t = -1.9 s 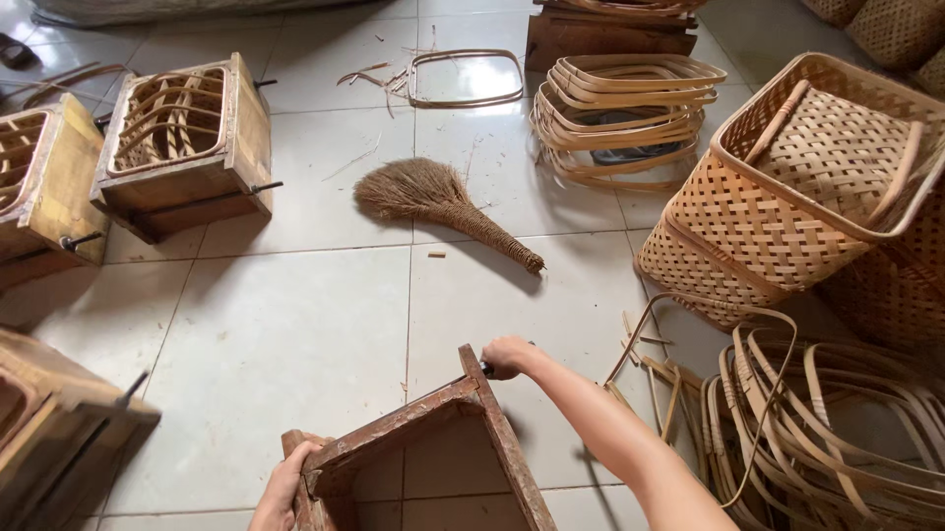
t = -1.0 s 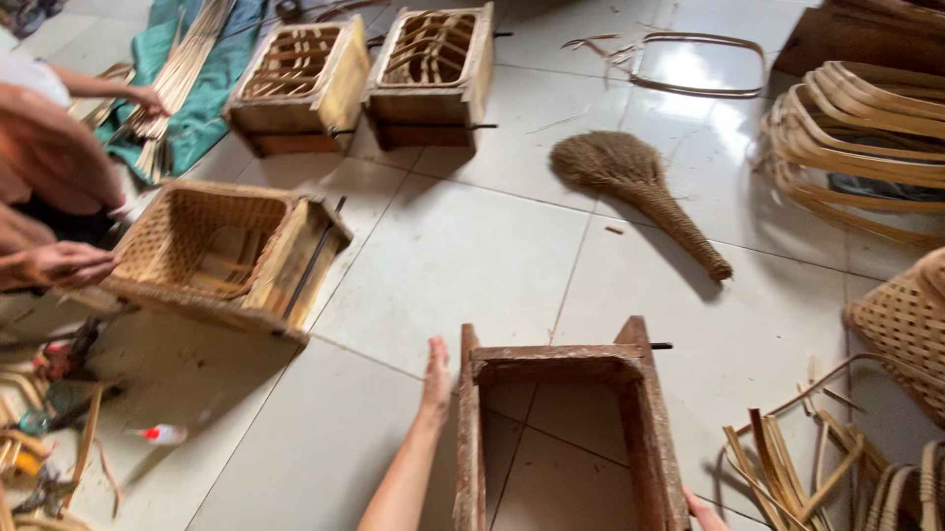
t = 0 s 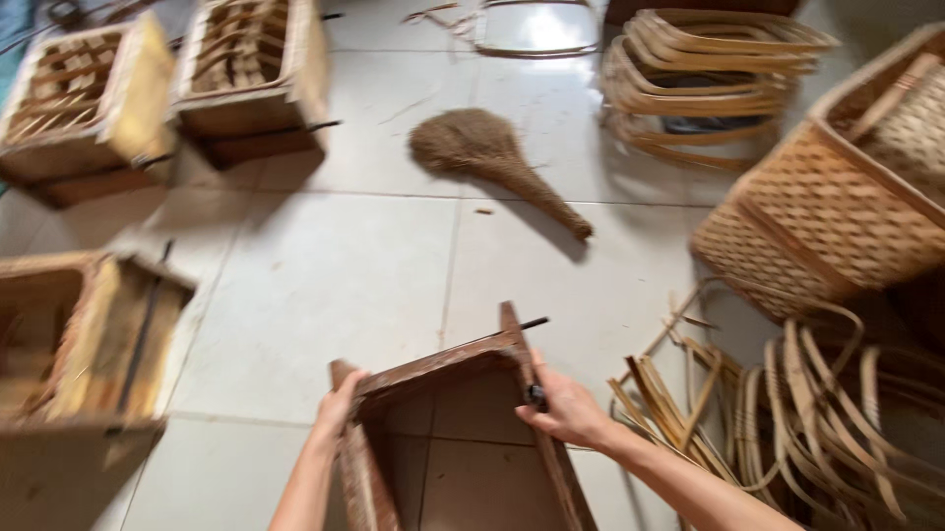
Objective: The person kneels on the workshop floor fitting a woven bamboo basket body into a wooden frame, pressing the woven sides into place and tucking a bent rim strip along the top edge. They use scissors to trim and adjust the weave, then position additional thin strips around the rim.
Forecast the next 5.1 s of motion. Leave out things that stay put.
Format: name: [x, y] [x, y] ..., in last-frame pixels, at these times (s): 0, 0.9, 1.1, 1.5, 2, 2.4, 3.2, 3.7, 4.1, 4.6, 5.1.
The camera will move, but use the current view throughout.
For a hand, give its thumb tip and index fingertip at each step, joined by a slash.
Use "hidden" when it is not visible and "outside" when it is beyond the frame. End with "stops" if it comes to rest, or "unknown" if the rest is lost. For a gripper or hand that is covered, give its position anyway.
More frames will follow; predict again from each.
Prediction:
reddish-brown wooden mold frame: [450, 450] [445, 455] [443, 458] [439, 454] [439, 453] [438, 459] [438, 448] [441, 449] [440, 454] [450, 465] [443, 471]
black tubular socket wrench: [534, 397] [566, 356] [574, 341] [566, 316] [531, 336] [521, 341] [527, 335] [528, 332] [512, 338] [574, 464] [537, 434]
left hand: [366, 368]/[368, 384] [344, 385]/[357, 395] [341, 386]/[354, 398] [335, 386]/[347, 400] [337, 384]/[350, 398] [330, 387]/[342, 399] [351, 401]/[349, 376] [343, 391]/[351, 382] [330, 387]/[342, 395] [395, 396]/[358, 348] [368, 370]/[348, 367]
right hand: [526, 410]/[538, 344] [549, 360]/[560, 347] [557, 334]/[550, 317] [549, 317]/[534, 306] [514, 340]/[503, 328] [514, 360]/[518, 354] [508, 325]/[509, 320] [498, 327]/[505, 315] [511, 347]/[513, 344] [543, 479]/[547, 421] [532, 450]/[523, 386]

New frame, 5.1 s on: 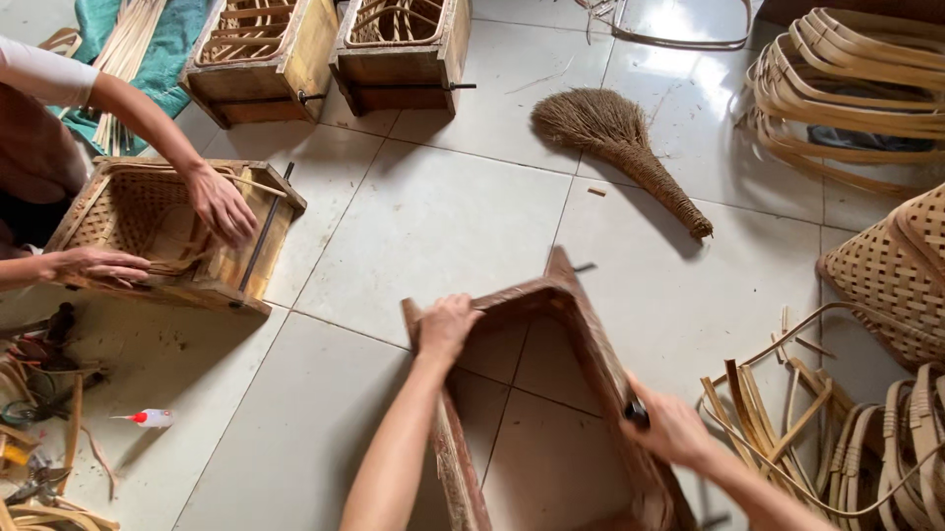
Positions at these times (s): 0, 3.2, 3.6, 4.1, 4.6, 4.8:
reddish-brown wooden mold frame: [539, 420] [517, 465] stops
brown bent bamboo rim hoop: hidden hidden hidden outside outside [645, 481]
right hand: [628, 426]/[630, 365] outside outside outside outside outside

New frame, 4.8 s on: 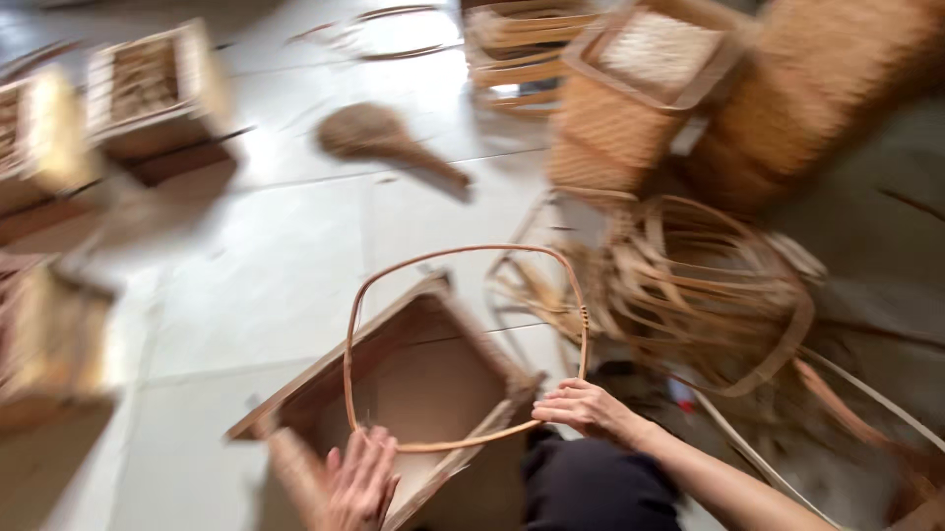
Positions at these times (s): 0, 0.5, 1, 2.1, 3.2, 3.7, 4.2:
brown bent bamboo rim hoop: [467, 348] [394, 381] [393, 385] [394, 403] [387, 399] [397, 395] [394, 395]
left hand: [391, 472]/[385, 445] [357, 516]/[359, 499] outside/[357, 506] outside/[359, 518] outside/[360, 518] outside/[361, 522] outside/[363, 523]
right hand: [559, 413]/[539, 408] [472, 392]/[461, 376] [482, 358]/[481, 316] [515, 410]/[496, 392] [427, 316]/[413, 312] [397, 236]/[396, 240] [380, 297]/[389, 285]

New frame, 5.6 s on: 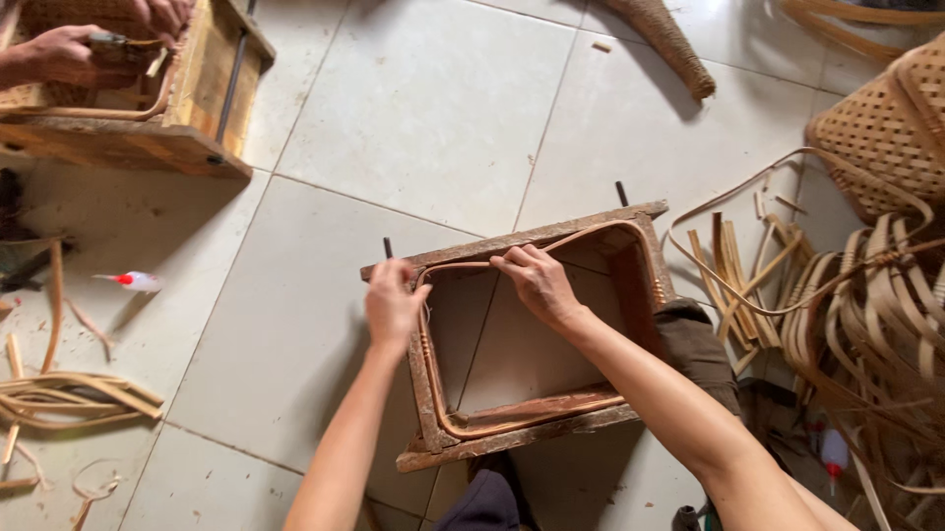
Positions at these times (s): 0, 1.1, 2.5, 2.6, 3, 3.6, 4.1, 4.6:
reddish-brown wooden mold frame: [532, 332] [532, 332] [532, 332] [532, 332] [532, 332] [532, 332] [556, 337] [568, 304]
brown bent bamboo rim hoop: [532, 332] [533, 334] [547, 329] [546, 331] [544, 336] [550, 327] [556, 338] [577, 332]
left hand: [436, 288]/[418, 282] [512, 287]/[497, 279] [530, 269]/[506, 234] [539, 268]/[505, 237] [537, 261]/[505, 244] [499, 263]/[477, 222] [412, 359]/[404, 332] [398, 333]/[399, 321]
right hand: [512, 268]/[494, 258] [662, 263]/[647, 218] [559, 430]/[557, 411] [556, 427]/[556, 413] [548, 412]/[559, 403] [585, 427]/[558, 390] [662, 304]/[654, 294] [702, 282]/[692, 277]

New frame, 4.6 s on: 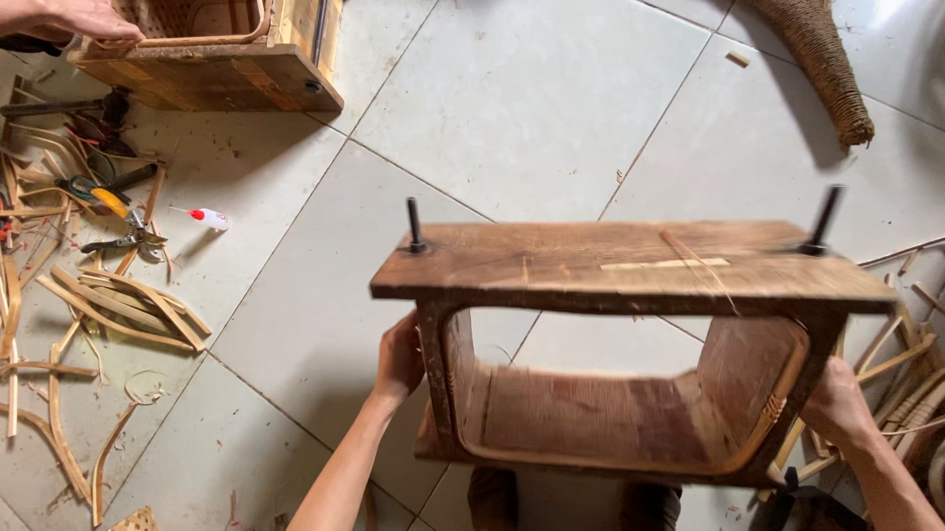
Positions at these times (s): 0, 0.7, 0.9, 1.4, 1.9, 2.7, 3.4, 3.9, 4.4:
reddish-brown wooden mold frame: [620, 354] [600, 360] [606, 366] [612, 346] [613, 340] [548, 369] [531, 349] [566, 375] [566, 375]
brown bent bamboo rim hoop: [623, 386] [580, 360] [580, 352] [583, 340] [586, 340] [556, 366] [544, 361] [572, 366] [572, 366]
brown bent bamboo rim hoop: outside outside outside outside outside outside outside outside [682, 347]
left hand: [431, 338]/[435, 326] [436, 360]/[438, 343] [428, 357]/[436, 340] [446, 364]/[448, 355] [448, 362]/[450, 352] [462, 424]/[449, 381] [548, 479]/[568, 451] [587, 454]/[592, 399] [557, 386]/[580, 363]
right hand: [791, 371]/[780, 361] [761, 344]/[757, 316] [758, 347]/[749, 321] [770, 377]/[778, 350] [763, 388]/[764, 369] [768, 442]/[757, 435] [899, 507]/[937, 508] outside [729, 458]/[732, 415]

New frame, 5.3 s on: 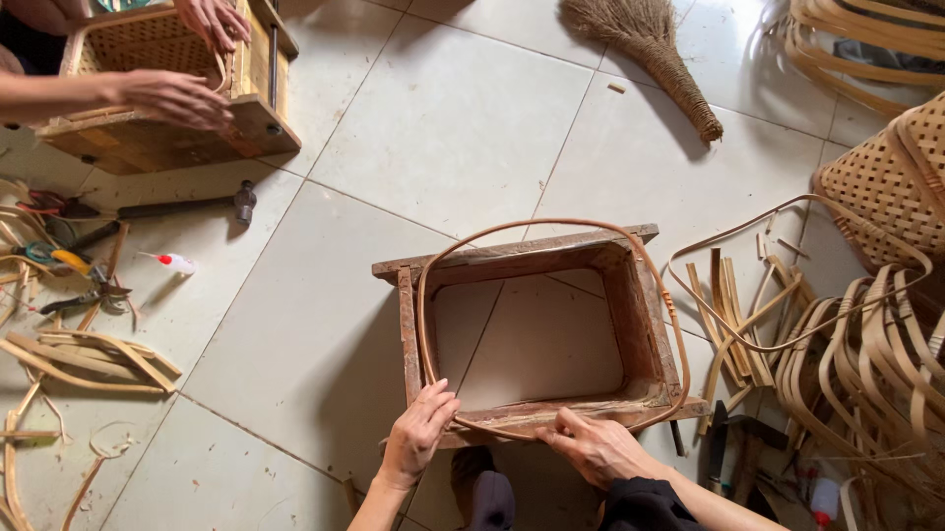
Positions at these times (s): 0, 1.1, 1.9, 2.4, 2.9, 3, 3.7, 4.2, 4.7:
brown bent bamboo rim hoop: [552, 329] [533, 325] [534, 335] [527, 345] [523, 348] [524, 345] [528, 351] [524, 351] [515, 358]
left hand: [452, 415]/[453, 402] [452, 464]/[448, 423] [463, 451]/[454, 415] [459, 441]/[453, 421] [461, 469]/[452, 433] [462, 470]/[451, 435] [421, 315]/[402, 319] [433, 301]/[407, 291] [528, 297]/[519, 288]
right hand: [567, 447]/[539, 431] [645, 383]/[665, 339] [668, 407]/[657, 389] [631, 444]/[660, 411] [607, 284]/[590, 266] [554, 250]/[533, 232] [552, 300]/[530, 282] [541, 295]/[525, 280] [632, 276]/[612, 237]

